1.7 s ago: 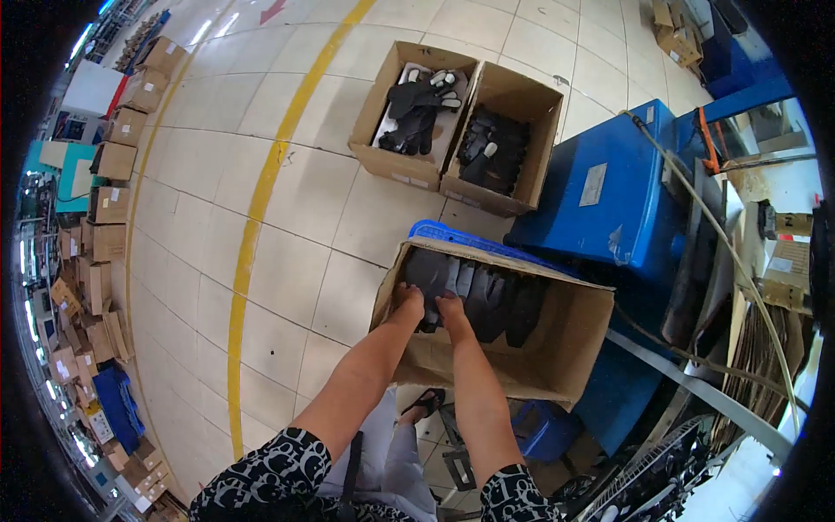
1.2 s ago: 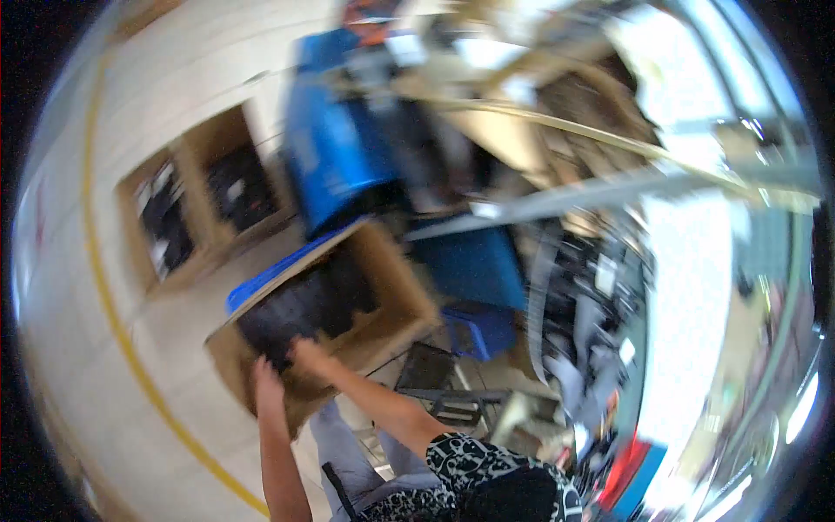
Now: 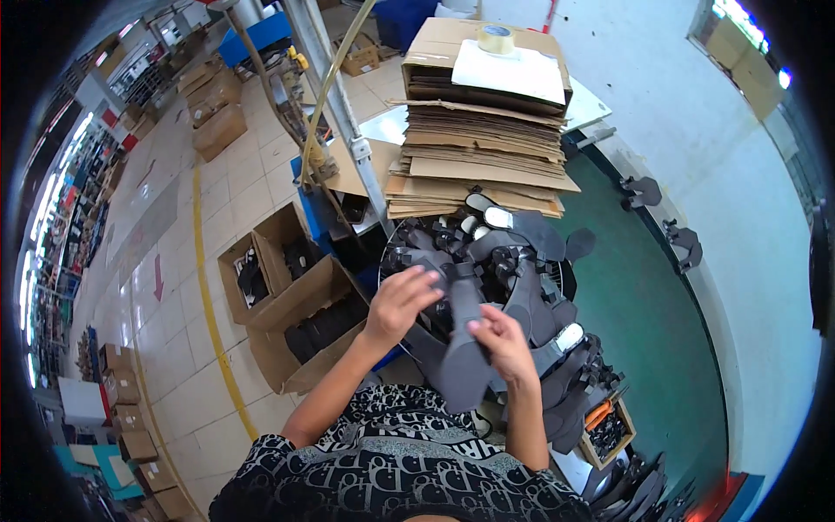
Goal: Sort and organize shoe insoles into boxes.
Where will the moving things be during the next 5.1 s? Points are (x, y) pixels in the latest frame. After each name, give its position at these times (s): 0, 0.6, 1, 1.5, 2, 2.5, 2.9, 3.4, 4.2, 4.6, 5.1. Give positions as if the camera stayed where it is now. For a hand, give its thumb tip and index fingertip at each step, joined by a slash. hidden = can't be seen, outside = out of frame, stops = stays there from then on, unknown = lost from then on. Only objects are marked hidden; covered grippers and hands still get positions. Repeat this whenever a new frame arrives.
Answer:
dark gray shoe sole with white heel: hidden (574, 299) (575, 271) (508, 259) (535, 315) (541, 318) (563, 331) (617, 368) (514, 358) (392, 359) (324, 401)
dark gray shoe sole with white heel: hidden (440, 261) (408, 240) (432, 340) (428, 263) (499, 255) stops
dark gray shoe sole: (425, 352) (425, 352) (425, 352) (425, 352) (425, 352) (440, 351) (408, 284) (474, 234) stops
dark gray shoe sole: hidden hidden hidden hidden hidden (515, 316) (515, 316) (515, 316) (529, 311) (399, 309) (305, 387)
left hand: (422, 297)/(430, 287) (426, 258)/(426, 259) (382, 207)/(393, 206) (403, 341)/(429, 334) (406, 284)/(414, 270) (418, 344)/(430, 320) (405, 325)/(412, 307) (500, 295)/(497, 281) (552, 312)/(558, 303) (391, 268)/(422, 284) (287, 372)/(314, 373)
right hand: (479, 323)/(473, 308) (583, 313)/(587, 307) (581, 293)/(587, 281) (486, 312)/(493, 283) (537, 317)/(534, 308) (535, 351)/(532, 337) (554, 353)/(545, 343) (614, 384)/(606, 375) (559, 377)/(565, 373) (427, 370)/(425, 366) (333, 368)/(328, 373)

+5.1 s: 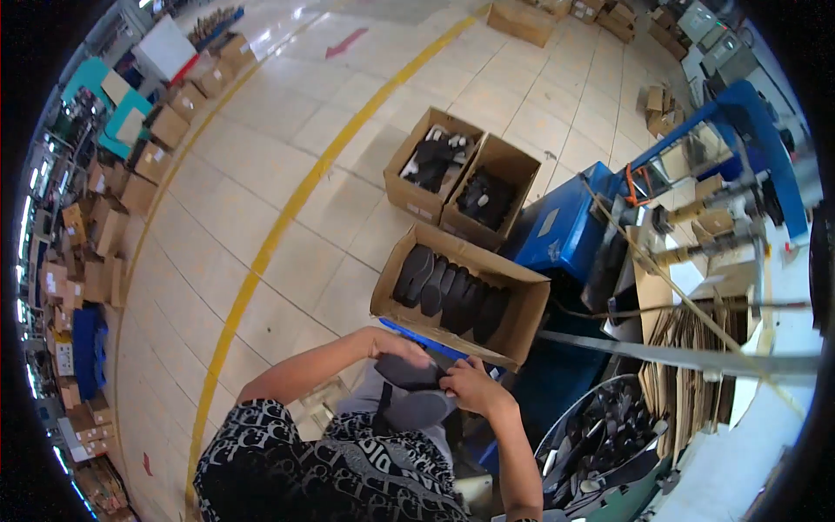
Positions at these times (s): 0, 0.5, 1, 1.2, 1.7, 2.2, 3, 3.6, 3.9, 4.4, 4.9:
dark gray shoe sole with white heel: (417, 408) (445, 284) (463, 301) (450, 304) (459, 300) (427, 291) hidden hidden hidden hidden hidden
dark gray shoe sole: (410, 371) (425, 284) (445, 298) (423, 290) (427, 287) (410, 282) hidden hidden hidden hidden hidden
dark gray shoe sole: hidden hidden hidden hidden hidden hidden hidden outside outside outside (604, 471)
dark gray shoe sole: hidden hidden hidden hidden hidden hidden hidden outside outside outside (589, 471)
left hand: (419, 354)/(433, 370) (446, 294)/(445, 296) (451, 300)/(450, 299) (420, 296)/(417, 294) (422, 281)/(417, 283) (408, 276)/(400, 275) (578, 386)/(580, 385) outside outside outside (567, 473)/(571, 469)
right hand: (456, 391)/(446, 387) (455, 299)/(449, 303) (450, 323)/(449, 320) (446, 325)/(442, 318) (455, 326)/(454, 321) (424, 301)/(420, 299) outside outside outside outside (593, 500)/(605, 488)

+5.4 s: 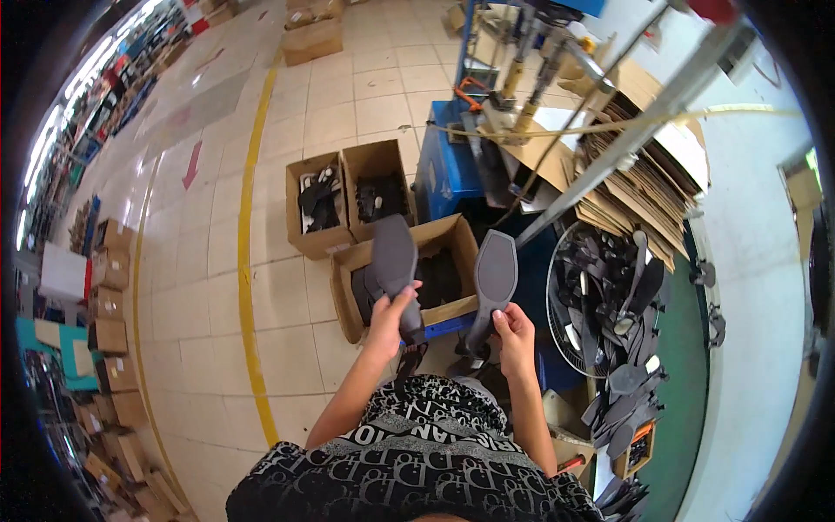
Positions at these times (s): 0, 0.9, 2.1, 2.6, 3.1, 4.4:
dark gray shoe sole: (397, 271) (413, 298) hidden hidden hidden hidden
dark gray shoe sole: (492, 284) (416, 292) hidden hidden hidden hidden
dark gray shoe sole: hidden hidden (621, 409) (634, 412) (646, 361) (663, 382)
dark gray shoe sole: hidden hidden (619, 429) (638, 452) (653, 429) (662, 423)
left hand: (409, 290)/(418, 285) (413, 303)/(409, 303) (601, 422)/(603, 406) (624, 413)/(622, 408) (636, 346)/(631, 339) (627, 328)/(641, 308)
right hand: (495, 309)/(492, 311) (429, 302)/(432, 301) (610, 434)/(621, 442) (630, 458)/(630, 452) (633, 392)/(642, 391) (645, 416)/(648, 416)

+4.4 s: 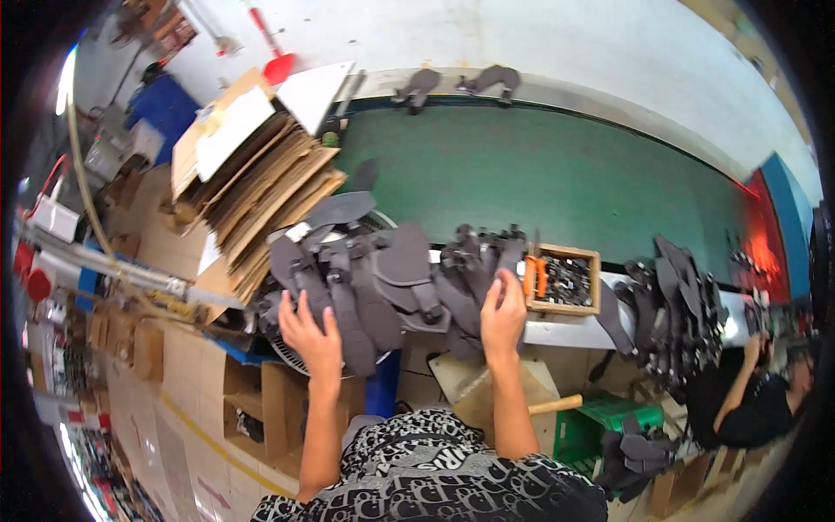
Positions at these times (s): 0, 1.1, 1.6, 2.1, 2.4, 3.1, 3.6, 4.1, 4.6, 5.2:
dark gray shoe sole: (509, 268) (590, 295) (421, 326) (283, 329) (302, 334) (299, 339) (299, 339) hidden hidden hidden
dark gray shoe sole: (459, 303) (471, 282) (413, 317) (279, 324) (298, 330) (295, 335) (295, 335) hidden hidden hidden
dark gray shoe sole: hidden hidden hidden hidden hidden (492, 287) (328, 311) (284, 289) (302, 316) (302, 316)
dark gray shoe sole: hidden hidden hidden (507, 295) (507, 297) (510, 287) (387, 331) (332, 324) (340, 314) (348, 329)
dark gray shoe sole: hidden hidden hidden hidden hidden hidden (496, 311) (488, 286) (369, 333) (329, 319)
left hand: (328, 312)/(305, 294) (450, 266)/(450, 264) (393, 306)/(405, 297) (267, 313)/(267, 305) (288, 321)/(287, 320) (310, 360)/(291, 348) (366, 329)/(365, 315) (309, 300)/(292, 289) (349, 323)/(321, 312) (320, 349)/(317, 322)
right hand: (491, 284)/(499, 274) (598, 335)/(605, 311) (444, 348)/(452, 325) (497, 326)/(523, 315) (502, 311)/(516, 306) (489, 312)/(506, 301) (424, 342)/(420, 315) (492, 309)/(506, 297) (391, 331)/(388, 332) (375, 331)/(379, 326)

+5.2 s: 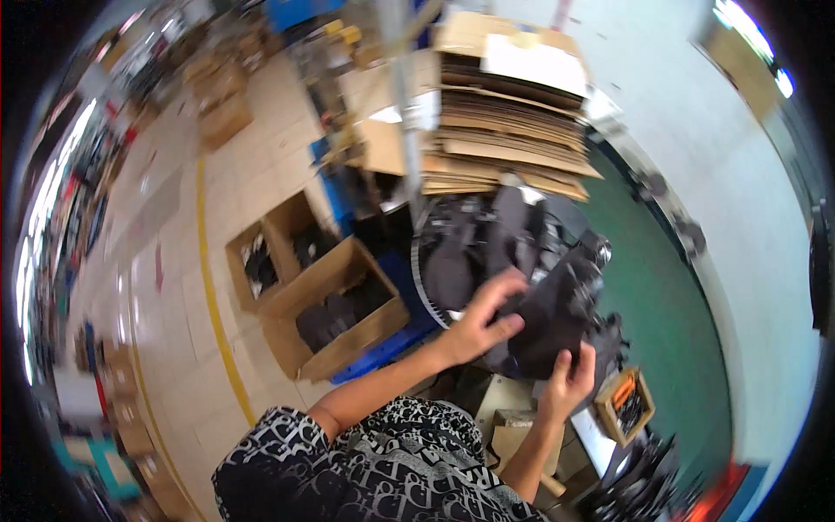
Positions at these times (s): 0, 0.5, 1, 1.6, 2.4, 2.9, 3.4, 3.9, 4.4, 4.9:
dark gray shoe sole: (532, 320) (398, 367) (372, 299) (391, 303) (376, 322) hidden hidden hidden hidden hidden
dark gray shoe sole: (558, 311) (386, 356) (371, 296) (390, 290) (386, 306) hidden hidden hidden hidden hidden
dark gray shoe sole: hidden hidden hidden hidden hidden hidden (589, 340) (591, 362) (592, 359) (490, 395)
dark gray shoe sole: hidden hidden hidden hidden hidden (608, 351) (618, 357) (630, 378) (624, 398) (454, 393)
left hand: (517, 319)/(522, 292) (384, 356)/(362, 325) (379, 302)/(376, 310) (393, 306)/(387, 305) (378, 334)/(374, 336) (359, 328)/(364, 326) (524, 364)/(530, 366) (587, 372)/(582, 370) (580, 369)/(571, 364) (473, 403)/(502, 367)
right hand: (563, 347)/(563, 344) (394, 343)/(379, 336) (386, 301)/(387, 303) (401, 302)/(406, 301) (391, 316)/(395, 313) (430, 354)/(430, 351) (599, 357)/(610, 374) (593, 377)/(596, 379) (604, 400)/(607, 402) (505, 395)/(511, 392)

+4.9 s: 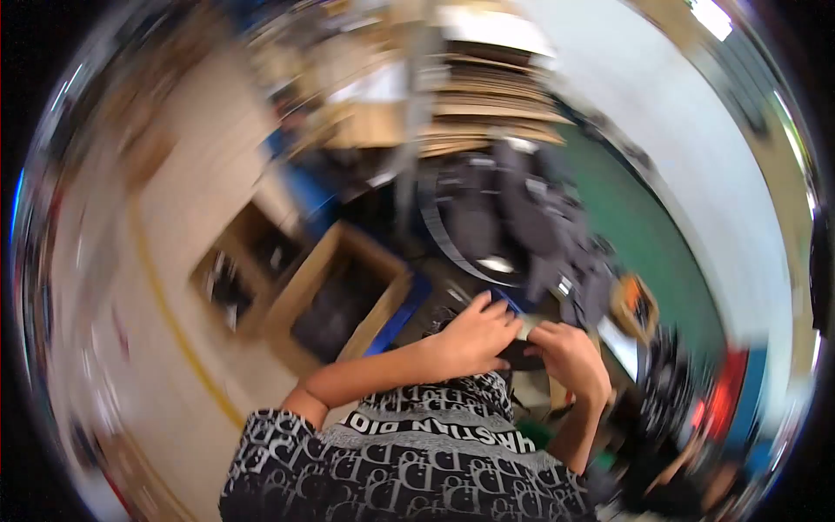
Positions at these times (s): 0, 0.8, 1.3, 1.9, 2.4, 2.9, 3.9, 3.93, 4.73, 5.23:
dark gray shoe sole: (514, 352) (349, 302) (368, 285) (340, 320) (319, 349) (315, 337) (315, 320) (322, 303) (501, 232) (482, 208)
dark gray shoe sole: (524, 355) (349, 277) (373, 267) (367, 290) (369, 290) (379, 292) (473, 359) (477, 359) (537, 355) (592, 308)
left hand: (508, 364)/(523, 322) (350, 304)/(353, 308) (368, 288)/(369, 290) (346, 321)/(346, 321) (327, 333)/(328, 336) (319, 341)/(319, 345) (325, 324)/(325, 318) (330, 313)/(330, 304) (513, 214)/(487, 203) (508, 199)/(506, 187)
right hand: (537, 347)/(542, 342) (371, 285)/(371, 286) (388, 271)/(391, 265) (391, 300)/(390, 289) (395, 276)/(394, 274) (415, 294)/(409, 293) (495, 354)/(489, 362) (493, 354)/(486, 362) (529, 364)/(518, 363) (578, 322)/(572, 314)

